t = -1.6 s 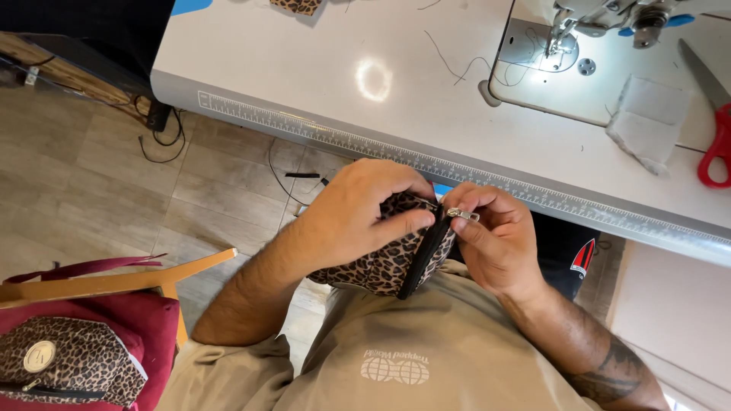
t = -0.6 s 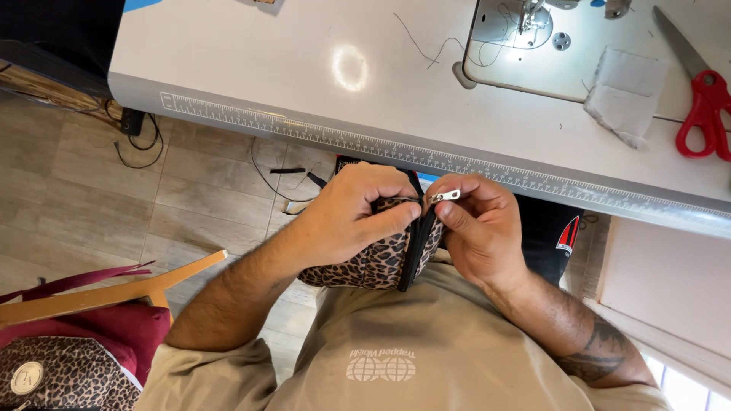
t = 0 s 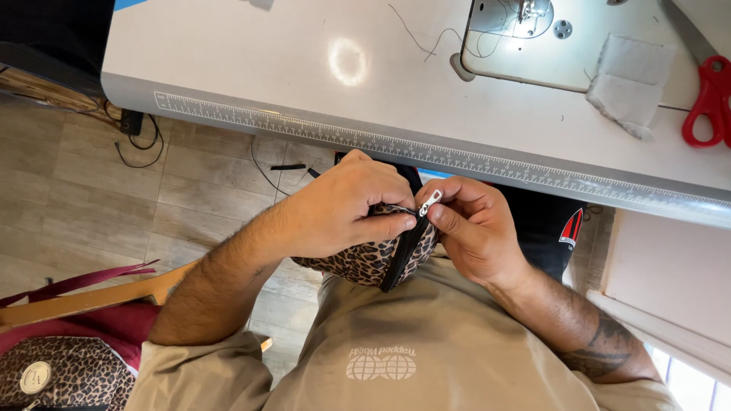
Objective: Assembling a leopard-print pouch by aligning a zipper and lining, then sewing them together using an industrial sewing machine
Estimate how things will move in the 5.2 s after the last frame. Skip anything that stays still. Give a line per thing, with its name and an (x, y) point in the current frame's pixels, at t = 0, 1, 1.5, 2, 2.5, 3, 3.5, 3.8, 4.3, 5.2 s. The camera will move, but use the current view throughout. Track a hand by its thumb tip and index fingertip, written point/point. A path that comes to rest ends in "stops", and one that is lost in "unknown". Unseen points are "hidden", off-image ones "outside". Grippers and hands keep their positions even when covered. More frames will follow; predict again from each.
silver zipper slider: (427, 205) (420, 212) (413, 212) (417, 214) (421, 205) (416, 209) (419, 214) (414, 212) (412, 214) (413, 220)
left hand: (415, 218)/(400, 227) (411, 222)/(396, 229) (408, 227)/(384, 227) (409, 226)/(384, 229) (409, 215)/(407, 208) (407, 231)/(403, 193) (413, 238)/(405, 201) (419, 236)/(404, 201) (413, 238)/(403, 202) (415, 245)/(400, 196)
right hand: (426, 210)/(426, 208) (419, 218)/(425, 215) (416, 216)/(420, 216) (417, 220)/(422, 220) (425, 212)/(428, 209) (420, 212)/(421, 207) (413, 222)/(416, 220) (412, 225)/(417, 214) (415, 218)/(408, 190) (417, 213)/(417, 208)

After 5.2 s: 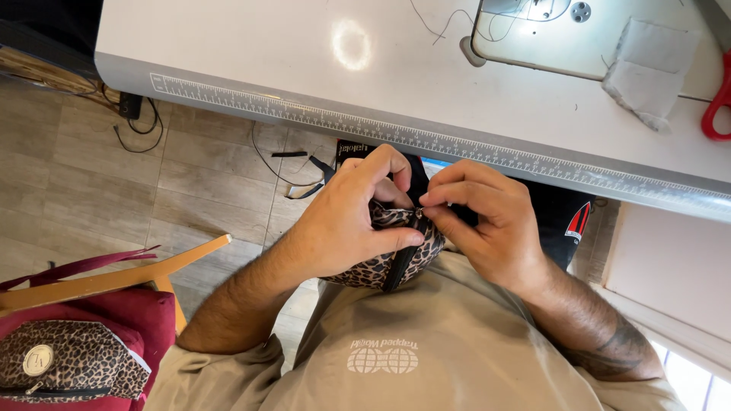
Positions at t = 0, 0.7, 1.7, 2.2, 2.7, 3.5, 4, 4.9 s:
leopard-print zippered pouch: (386, 251) (387, 252) (380, 242) (386, 240) (400, 257) (395, 255) (372, 249) (378, 239)
silver zipper slider: (418, 212) (417, 218) (422, 207) (429, 204) (429, 200) (433, 203) (402, 224) (370, 34)
left hand: (420, 238)/(405, 188) (422, 233)/(395, 202) (412, 199)/(405, 189) (420, 221)/(415, 192) (427, 220)/(425, 168) (428, 221)/(423, 180) (400, 187)/(403, 156) (329, 170)/(328, 124)
right hand: (422, 205)/(423, 201) (426, 216)/(425, 224) (426, 209)/(430, 212) (435, 199)/(440, 205) (443, 208)/(439, 208) (438, 216)/(435, 215) (420, 235)/(410, 232) (465, 225)/(410, 166)

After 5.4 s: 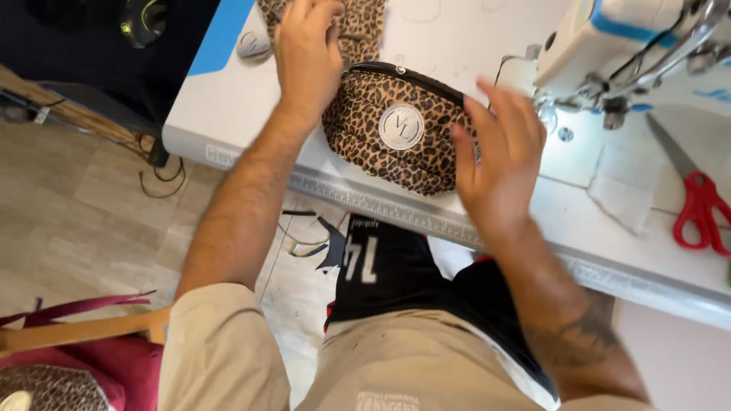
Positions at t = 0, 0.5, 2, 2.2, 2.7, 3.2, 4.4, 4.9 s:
leopard-print zippered pouch: (400, 128) (412, 113) (429, 166) (430, 173) (406, 168) (414, 170) (437, 211) (418, 161)
white-backed fabric piece: hidden hidden (515, 250) (502, 236) (482, 224) (488, 234) (448, 195) (476, 214)
right hand: (455, 121)/(466, 99) (459, 181)/(469, 161) (539, 228)/(534, 220) (525, 216)/(526, 208) (520, 208)/(518, 192) (522, 214)/(520, 208) (481, 186)/(492, 186) (517, 218)/(523, 224)

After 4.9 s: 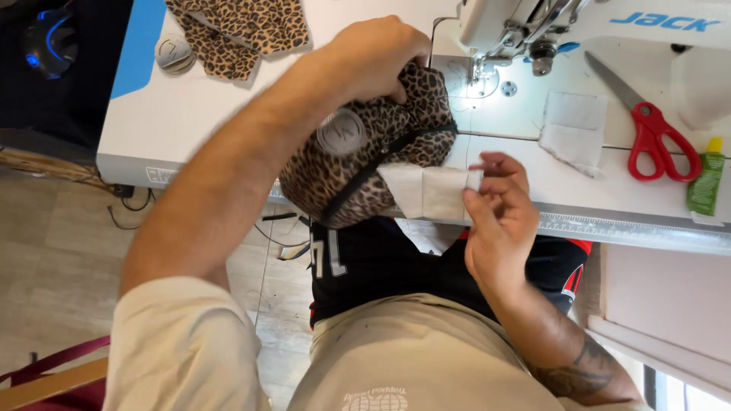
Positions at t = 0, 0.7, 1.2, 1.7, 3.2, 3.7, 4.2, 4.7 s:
leopard-print zippered pouch: (368, 148) (371, 136) (370, 127) (372, 121) (379, 125) (384, 125) (384, 115) (382, 122)
white-backed fabric piece: (428, 192) (454, 181) (475, 172) (475, 185) (467, 109) (450, 120) (453, 109) (454, 114)
left hand: (403, 105)/(419, 65) (441, 77)/(462, 71) (432, 60)/(416, 58) (482, 148)/(438, 104) (436, 158)/(418, 107) (435, 131)/(452, 120) (447, 115)/(458, 108) (434, 117)/(455, 119)
right hand: (468, 188)/(475, 193) (482, 165)/(486, 171) (507, 168)/(513, 168) (511, 175)/(519, 168) (486, 164)/(494, 129) (456, 190)/(466, 154) (480, 164)/(475, 137) (476, 160)/(469, 150)

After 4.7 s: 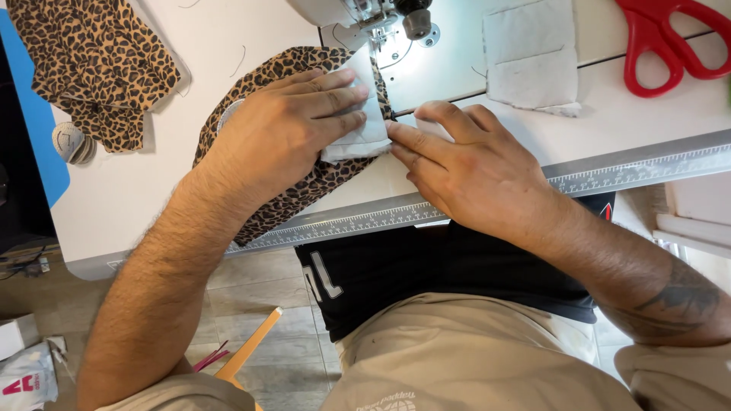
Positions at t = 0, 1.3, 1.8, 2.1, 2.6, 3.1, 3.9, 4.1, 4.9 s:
leopard-print zippered pouch: (292, 143) (303, 148) (297, 150) (292, 153) (293, 154) (287, 153) (282, 151) (279, 158) (277, 120)
white-backed fabric piece: (359, 112) (304, 62) (359, 97) (362, 113) (359, 119) (359, 119) (365, 119) (365, 120) (373, 112)
left hand: (337, 124)/(365, 114) (319, 84)/(324, 55) (323, 95)/(354, 87) (336, 118)/(363, 111) (337, 115)/(352, 118) (335, 121)/(355, 120) (367, 144)/(373, 107) (367, 141)/(366, 93) (358, 127)/(376, 90)
right hand: (406, 160)/(395, 148) (410, 120)/(387, 95) (406, 121)/(386, 96) (408, 125)/(393, 98) (406, 122)/(386, 102) (404, 137)/(382, 113) (397, 173)/(371, 138) (401, 171)/(376, 141) (410, 132)/(397, 105)

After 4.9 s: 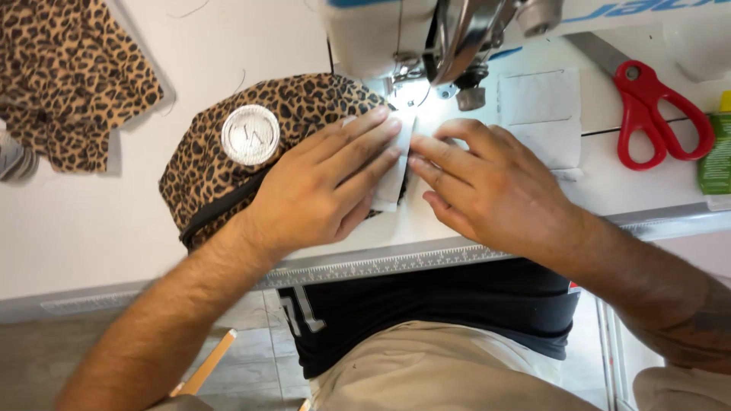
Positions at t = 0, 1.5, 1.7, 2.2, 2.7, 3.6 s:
leopard-print zippered pouch: (280, 160) (274, 151) (275, 146) (279, 136) (281, 139) (288, 150)
white-backed fabric piece: (391, 166) (386, 160) (386, 146) (392, 135) stops
left hand: (379, 183)/(399, 146) (374, 174)/(390, 137) (382, 162)/(391, 119) (382, 152)/(395, 108) (380, 151)/(394, 112) (387, 148)/(392, 137)
right hand: (423, 186)/(413, 159) (420, 176)/(400, 127) (421, 163)/(399, 110) (420, 159)/(411, 111) (420, 159)/(409, 114) (414, 214)/(409, 193)

